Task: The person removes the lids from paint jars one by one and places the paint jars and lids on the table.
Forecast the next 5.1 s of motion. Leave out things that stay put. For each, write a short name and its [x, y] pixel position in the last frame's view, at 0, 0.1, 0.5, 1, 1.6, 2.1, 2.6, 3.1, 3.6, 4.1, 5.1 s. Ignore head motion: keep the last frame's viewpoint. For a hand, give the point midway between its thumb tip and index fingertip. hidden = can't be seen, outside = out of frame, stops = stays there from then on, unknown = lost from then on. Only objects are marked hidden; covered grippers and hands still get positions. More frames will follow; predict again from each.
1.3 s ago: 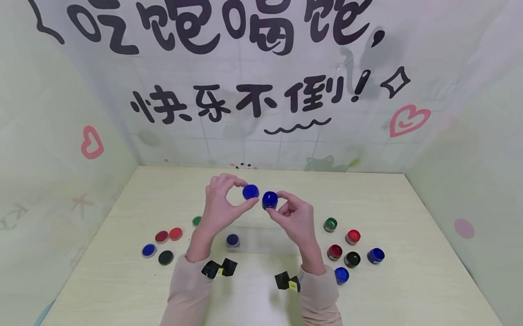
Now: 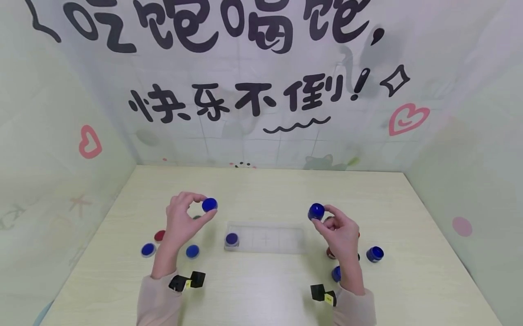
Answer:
blue jar lid: [209, 206] [208, 206] [202, 211] [199, 223] [199, 229] [198, 232] stops
blue paint jar: [316, 212] [322, 214] [342, 225] [358, 246] [360, 260] [368, 268] [364, 275] [365, 277] stops
left hand: [203, 206] [202, 207] [197, 211] [193, 222] [192, 229] [192, 231] [192, 232] [190, 234] [197, 222] [218, 229] [223, 235]
right hand: [311, 214] [317, 216] [335, 227] [352, 247] [356, 261] [364, 268] [362, 276] [362, 280] [354, 264] [297, 246] [237, 234]

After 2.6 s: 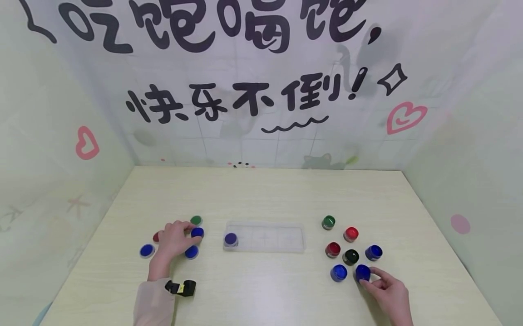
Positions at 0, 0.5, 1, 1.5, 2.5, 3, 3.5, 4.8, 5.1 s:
purple jar lid: [230, 238] [230, 238] [230, 238] [230, 238] [230, 238] [230, 240] [230, 240] [245, 213] [253, 204]
purple paint jar: [231, 243] [231, 243] [231, 243] [231, 243] [231, 243] [231, 244] [231, 244] [246, 218] [253, 210]
left hand: [190, 233] [189, 234] [195, 222] [216, 229] [222, 235] [223, 235] [223, 235] [223, 235] [225, 230]
right hand: [360, 275] [361, 279] [353, 263] [296, 246] [236, 234] [230, 238] [225, 241] [241, 217] [247, 211]

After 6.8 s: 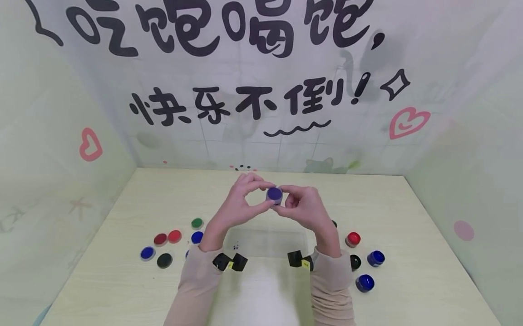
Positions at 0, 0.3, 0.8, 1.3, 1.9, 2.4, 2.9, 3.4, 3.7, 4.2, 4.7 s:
purple jar lid: [275, 194] [272, 195] [271, 195] [269, 196] [264, 196] stops
purple paint jar: [275, 199] [272, 200] [271, 201] [269, 201] [264, 201] stops
left hand: [267, 195] [266, 196] [264, 197] [263, 197] [258, 196] stops
right hand: [266, 201] [264, 201] [263, 201] [262, 202] [256, 200] [254, 211] [256, 202] [255, 203] stops

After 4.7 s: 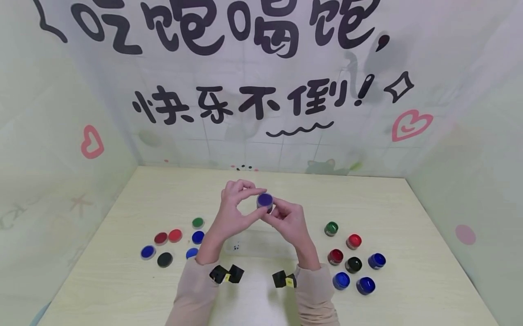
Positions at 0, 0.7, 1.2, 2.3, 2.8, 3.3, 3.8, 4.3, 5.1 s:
purple jar lid: [265, 199] [263, 200] [263, 202] [263, 202] [262, 200] [237, 197] [191, 215] [166, 239] [157, 266]
purple paint jar: [266, 205] [263, 206] [263, 207] [264, 207] [264, 207] [281, 207] [323, 221] [355, 243] [390, 281]
left hand: [259, 201] [259, 202] [259, 202] [260, 203] [258, 203] [233, 199] [186, 217] [162, 240] [152, 265]
right hand: [256, 207] [255, 208] [255, 209] [255, 209] [255, 210] [272, 211] [311, 226] [342, 249] [382, 281]

